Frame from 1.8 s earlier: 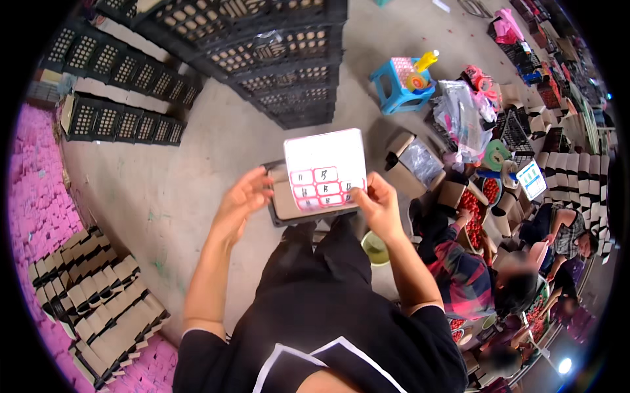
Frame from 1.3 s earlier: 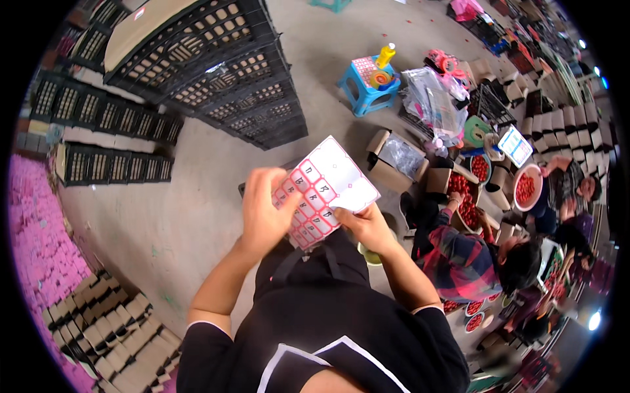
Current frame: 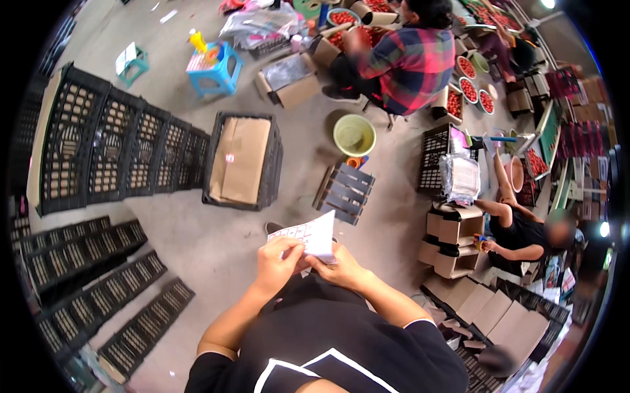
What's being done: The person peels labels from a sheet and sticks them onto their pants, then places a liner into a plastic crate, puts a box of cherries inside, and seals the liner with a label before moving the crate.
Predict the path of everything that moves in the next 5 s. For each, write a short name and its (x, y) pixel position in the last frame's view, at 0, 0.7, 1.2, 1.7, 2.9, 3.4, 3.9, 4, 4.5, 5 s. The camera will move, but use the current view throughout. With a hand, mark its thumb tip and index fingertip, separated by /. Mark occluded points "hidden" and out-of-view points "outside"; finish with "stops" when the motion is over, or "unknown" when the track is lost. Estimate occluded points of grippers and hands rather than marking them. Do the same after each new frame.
white label sheet: (307, 238) (358, 268) (358, 263) (352, 264) (289, 290) (294, 266) (273, 255) (266, 266) (267, 259) (277, 266)
small red-bordered label: hidden hidden hidden hidden hidden hidden hidden hidden (338, 246) (324, 256)
left hand: (301, 248)/(300, 244) (359, 281)/(359, 277) (356, 279)/(356, 277) (331, 274)/(326, 259) (274, 281)/(278, 271) (267, 283)/(274, 270) (288, 290)/(294, 281) (292, 296)/(298, 288) (267, 288)/(271, 282) (276, 284)/(281, 276)
right hand: (308, 259)/(306, 252) (363, 287)/(356, 284) (360, 286)/(354, 276) (364, 282)/(357, 278) (288, 269)/(289, 261) (306, 279)/(301, 271) (299, 290)/(303, 284) (296, 293)/(298, 285) (341, 247)/(340, 246) (316, 273)/(315, 266)

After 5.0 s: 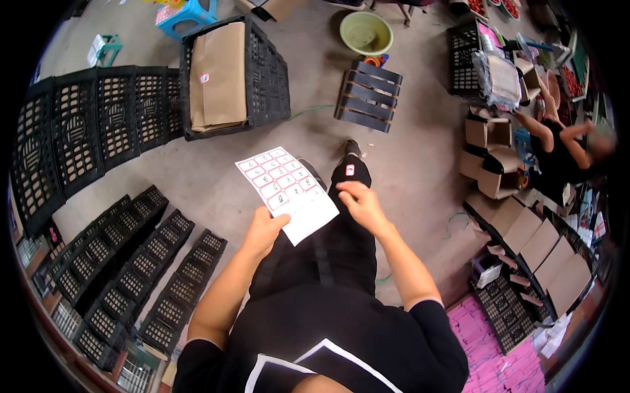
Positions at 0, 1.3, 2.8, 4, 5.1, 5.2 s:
white label sheet: (287, 193) (297, 182) (306, 203) (303, 204) (299, 207) (299, 211)
small red-bordered label: hidden (336, 195) hidden (366, 176) stops
left hand: (289, 217)/(295, 205) (305, 215)/(305, 200) (293, 223)/(299, 215) (293, 220)/(298, 213) (289, 227)/(300, 213) (290, 227)/(300, 214)
right hand: (341, 195)/(340, 186) (340, 197)/(336, 199) (348, 184)/(352, 182) (353, 197)/(357, 190) (347, 175)/(349, 174) (346, 176)/(348, 175)

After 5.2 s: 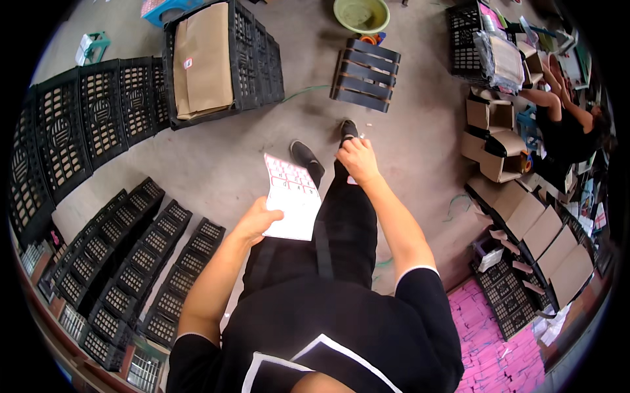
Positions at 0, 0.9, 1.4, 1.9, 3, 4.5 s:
white label sheet: (292, 198) (293, 217) (292, 214) (288, 201) (295, 211) (290, 198)
left hand: (283, 216)/(294, 201) (290, 218)/(290, 219) (289, 222)/(297, 209) (284, 222)/(293, 208) (294, 219)/(299, 207) (291, 206)/(292, 200)
right hand: (342, 159)/(343, 158) (294, 206)/(289, 202) (296, 210)/(291, 195) (296, 208)/(289, 196) (304, 203)/(301, 196) (301, 198)/(298, 192)

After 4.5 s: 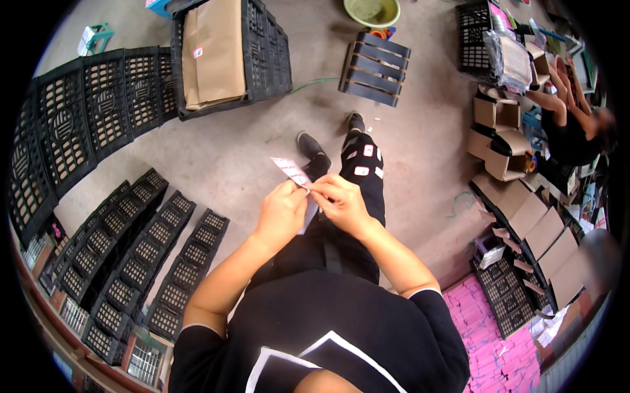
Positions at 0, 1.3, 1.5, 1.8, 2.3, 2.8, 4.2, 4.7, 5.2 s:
white label sheet: (303, 192) (307, 191) (309, 192) (312, 200) (311, 205) (308, 188) (318, 195) (307, 191) (316, 191)
small red-bordered label: (309, 188) (349, 171) stops
small red-bordered label: hidden hidden hidden hidden (322, 193) (361, 191) hidden (361, 186) (361, 186)
small red-bordered label: hidden hidden hidden hidden hidden hidden (346, 189) (371, 190) hidden
left hand: (304, 199)/(305, 194) (313, 200)/(318, 196) (312, 204)/(317, 195) (309, 204)/(312, 197) (311, 207)/(314, 201) (299, 200)/(306, 193) (320, 210)/(327, 193) (304, 206)/(310, 192) (311, 198)/(315, 189)
right hand: (315, 192)/(312, 186) (322, 196)/(321, 184) (322, 197)/(321, 186) (322, 195)/(320, 188) (326, 197)/(325, 192) (365, 197)/(367, 189) (352, 188)/(349, 188) (371, 200)/(373, 191) (347, 195)/(356, 165)

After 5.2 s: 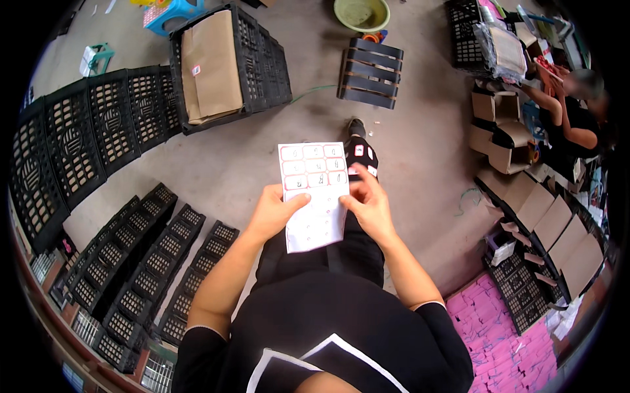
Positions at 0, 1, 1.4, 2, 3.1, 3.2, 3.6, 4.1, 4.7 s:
white label sheet: (315, 195) (306, 194) (322, 197) (324, 214) (319, 211) (319, 212) (319, 205) (294, 200) (318, 203)
left hand: (309, 201)/(314, 193) (298, 202)/(298, 198) (314, 205)/(320, 199) (321, 214)/(326, 209) (310, 211)/(327, 189) (310, 212)/(327, 189) (315, 214)/(330, 191) (285, 206)/(299, 187) (308, 200)/(314, 195)
right hand: (345, 196)/(352, 167) (363, 198)/(363, 195) (342, 208)/(343, 189) (343, 207)/(340, 197) (344, 210)/(347, 192) (345, 209)/(346, 191) (350, 201)/(349, 191) (353, 183)/(354, 182) (339, 195)/(338, 177)

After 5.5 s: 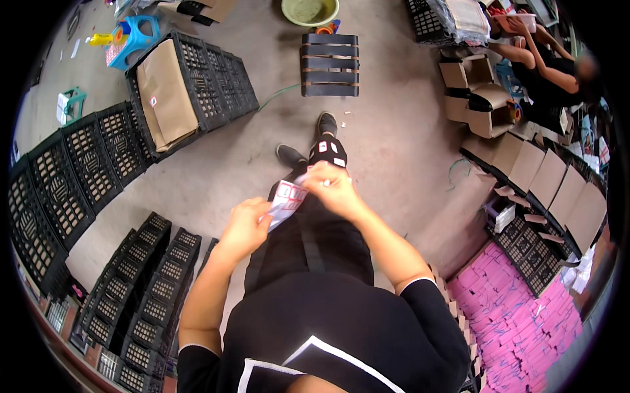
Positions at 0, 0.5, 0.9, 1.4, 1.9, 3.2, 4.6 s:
white label sheet: (283, 204) (275, 208) (273, 205) (271, 217) (275, 216) (280, 200) (289, 180)
left hand: (268, 217)/(270, 210) (267, 214)/(265, 208) (272, 205)/(276, 196) (275, 210)/(282, 203) (278, 207)/(287, 203) (273, 201)/(279, 195) (296, 187)/(294, 176)
right hand: (308, 183)/(305, 181) (341, 154)/(343, 154) (297, 191)/(295, 175) (291, 204)/(284, 191) (292, 205)/(288, 193) (313, 185)/(311, 158) (305, 192)/(292, 184)

